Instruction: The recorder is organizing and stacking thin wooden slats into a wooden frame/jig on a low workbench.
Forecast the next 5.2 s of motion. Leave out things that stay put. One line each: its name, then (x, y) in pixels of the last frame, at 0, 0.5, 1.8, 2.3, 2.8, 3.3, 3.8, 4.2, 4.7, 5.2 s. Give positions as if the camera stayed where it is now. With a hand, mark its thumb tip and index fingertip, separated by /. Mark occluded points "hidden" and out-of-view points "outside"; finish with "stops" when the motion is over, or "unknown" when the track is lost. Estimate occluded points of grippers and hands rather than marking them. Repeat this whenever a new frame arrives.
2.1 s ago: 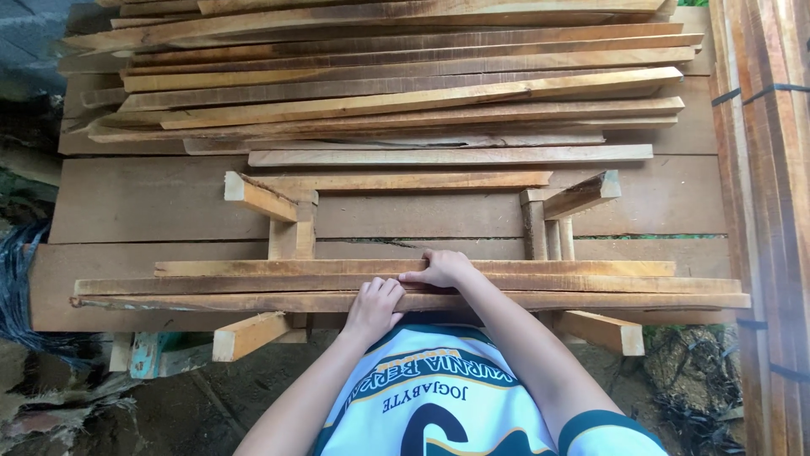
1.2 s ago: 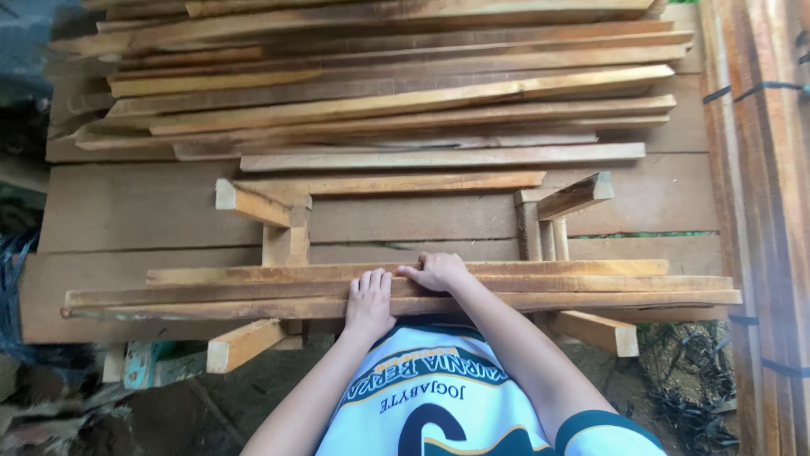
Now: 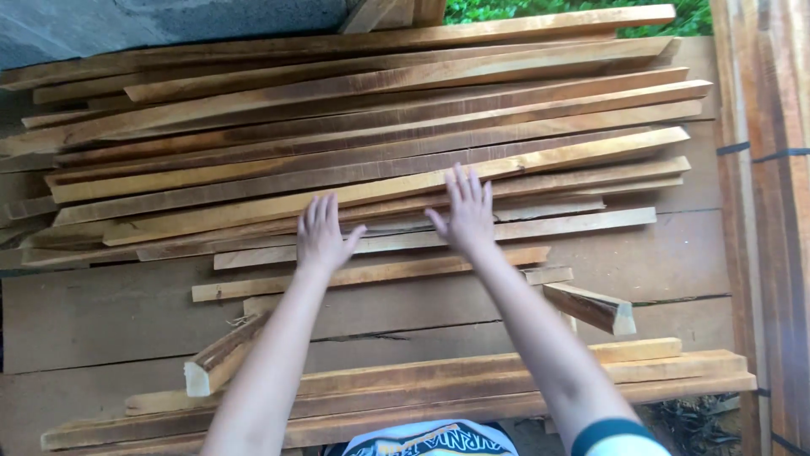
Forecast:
yellowish wooden slat: (399, 186) (398, 213) (416, 382) (415, 376) (414, 377) (417, 377) (411, 377) (413, 379) (418, 387) (411, 381)
left hand: (363, 230)/(336, 194) (338, 231)/(332, 209) (371, 401)/(356, 375) (377, 401)/(359, 372) (378, 403)/(361, 372) (380, 400)/(363, 371) (383, 403)/(375, 370) (392, 396)/(381, 371) (409, 416)/(384, 365) (403, 396)/(382, 371)
right hand: (429, 212)/(448, 174) (449, 224)/(457, 199) (456, 382)/(459, 366) (452, 381)/(459, 364) (447, 389)/(462, 374) (447, 388)/(453, 370) (442, 388)/(445, 367) (431, 372)/(445, 372) (421, 370)/(449, 378) (429, 384)/(433, 374)

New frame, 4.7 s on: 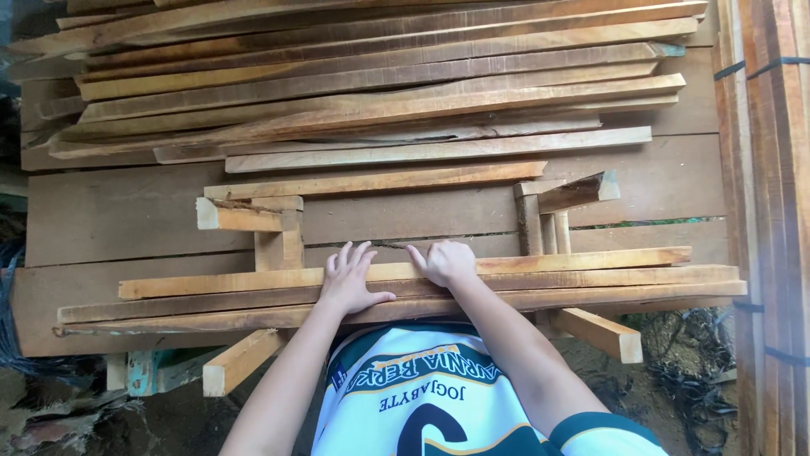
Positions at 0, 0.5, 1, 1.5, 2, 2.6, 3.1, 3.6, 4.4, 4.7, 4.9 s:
long wooden slat with bark edge: (380, 114) (380, 114) (380, 114) (380, 114) (380, 114) (380, 114) (380, 114) (381, 117) (403, 279) (401, 284) (402, 295)
left hand: (394, 297)/(374, 254) (391, 285)/(372, 266) (391, 286)/(371, 265) (386, 283)/(370, 250) (392, 290)/(376, 263) (404, 279)/(378, 263) (362, 138)/(345, 104) (333, 136)/(333, 115) (355, 292)/(356, 266) (363, 300)/(359, 278) (369, 310)/(361, 289)
right hand: (408, 249)/(436, 268) (415, 265)/(420, 260) (410, 278)/(421, 262) (407, 271)/(414, 252) (393, 260)/(425, 267) (395, 264)/(427, 268) (435, 127)/(456, 90) (457, 134)/(460, 120) (464, 285)/(475, 264) (458, 295)/(466, 276) (458, 300)/(465, 284)

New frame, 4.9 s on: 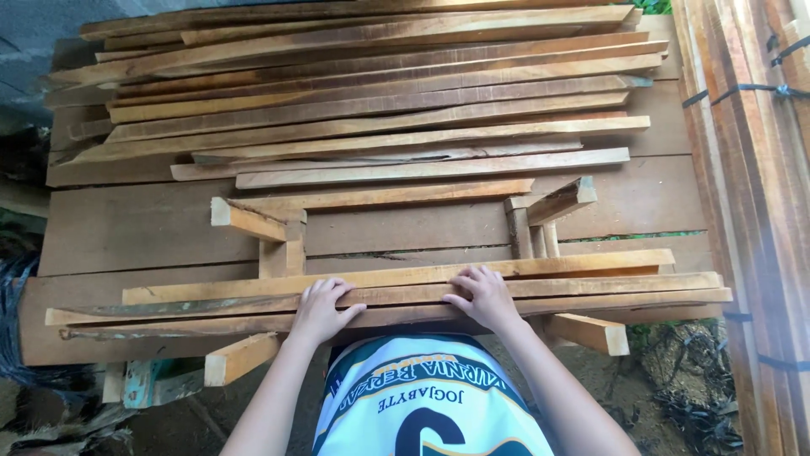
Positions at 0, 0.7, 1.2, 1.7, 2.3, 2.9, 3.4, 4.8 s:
left hand: (360, 309)/(353, 290) (383, 328)/(369, 288) (382, 305)/(357, 273) (359, 270)/(346, 273) (371, 276)/(359, 280) (371, 277)/(355, 276) (370, 275)/(354, 275) (370, 274)/(353, 263)
right hand: (446, 299)/(452, 284) (418, 272)/(431, 267) (409, 282)/(422, 271) (411, 286)/(415, 262) (414, 305)/(419, 285) (404, 307)/(409, 287) (401, 301)/(408, 285) (399, 282)/(406, 265)

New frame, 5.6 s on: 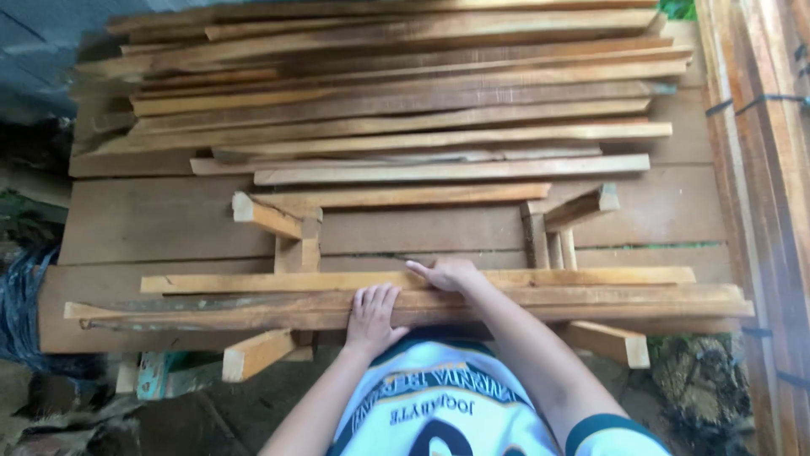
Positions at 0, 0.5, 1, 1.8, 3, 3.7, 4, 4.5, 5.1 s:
long curved wooden slat: (410, 84) (410, 84) (410, 84) (400, 82) (413, 141) (417, 275) (411, 287) stops
left hand: (406, 330)/(397, 290) (406, 328)/(396, 291) (419, 283)/(401, 288) (364, 111)/(340, 78) (343, 173)/(340, 151) (364, 292)/(362, 270) (369, 294)/(364, 280) (399, 318)/(382, 277) (383, 328)/(382, 272)
right hand: (404, 265)/(428, 282) (408, 262)/(433, 276) (406, 270)/(419, 274) (434, 96)/(459, 69) (464, 164)/(482, 139) (450, 288)/(459, 268) (446, 290)/(453, 277) (443, 287)/(448, 275) (445, 326)/(437, 270)

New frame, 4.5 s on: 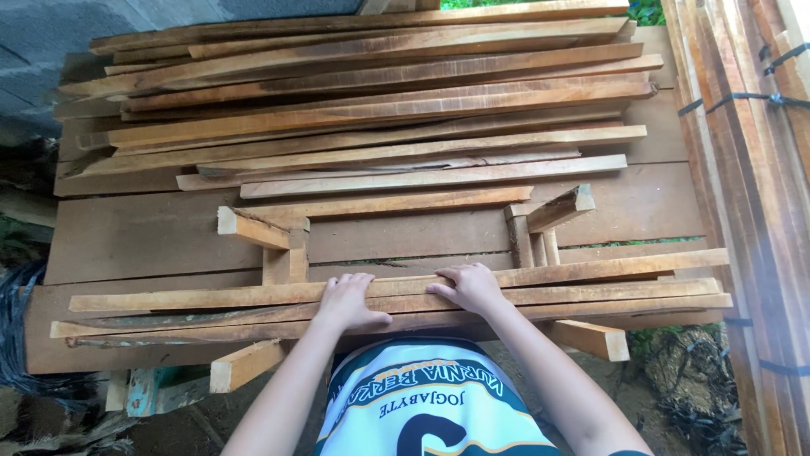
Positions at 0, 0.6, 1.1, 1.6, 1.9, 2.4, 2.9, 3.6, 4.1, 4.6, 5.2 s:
left hand: (389, 320)/(371, 280) (373, 331)/(370, 275) (391, 296)/(375, 279) (393, 301)/(376, 283) (396, 305)/(375, 289) (397, 309)/(374, 290) (394, 318)/(373, 290) (390, 307)/(372, 285) (389, 309)/(372, 284) (389, 331)/(382, 266) (404, 314)/(384, 264)
right hand: (431, 286)/(437, 274) (435, 326)/(425, 270) (407, 292)/(430, 280) (404, 293)/(423, 275) (406, 294)/(417, 276) (415, 293)/(419, 278) (412, 297)/(419, 285) (401, 289)/(399, 276) (407, 286)/(414, 273) (390, 267)/(422, 276) (409, 278)/(418, 266)

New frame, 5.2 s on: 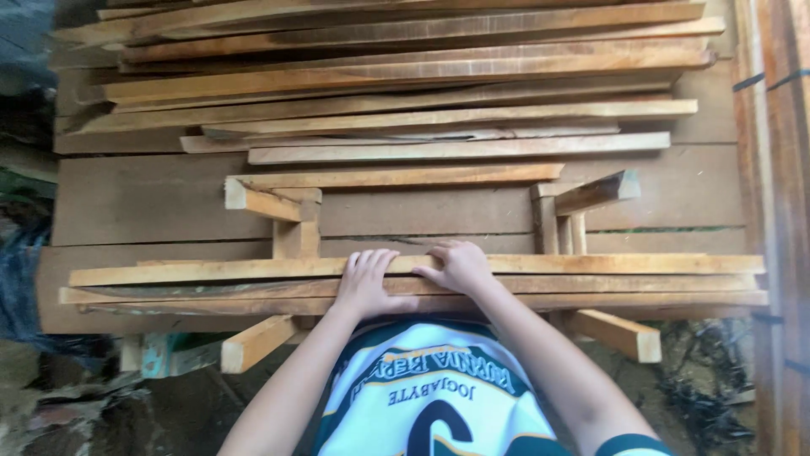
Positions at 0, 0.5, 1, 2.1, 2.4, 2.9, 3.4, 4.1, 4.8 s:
left hand: (414, 307)/(394, 253) (401, 293)/(392, 266) (403, 294)/(392, 263) (408, 330)/(397, 260) (398, 317)/(396, 260) (403, 316)/(399, 259) (399, 317)/(396, 261) (385, 322)/(390, 264) (385, 326)/(391, 266)
right hand: (420, 269)/(431, 257) (411, 288)/(428, 271) (415, 280)/(419, 262) (416, 277)/(419, 260) (413, 268)/(426, 262) (403, 293)/(434, 271) (398, 288)/(430, 276) (450, 321)/(438, 264) (445, 329)/(435, 267)

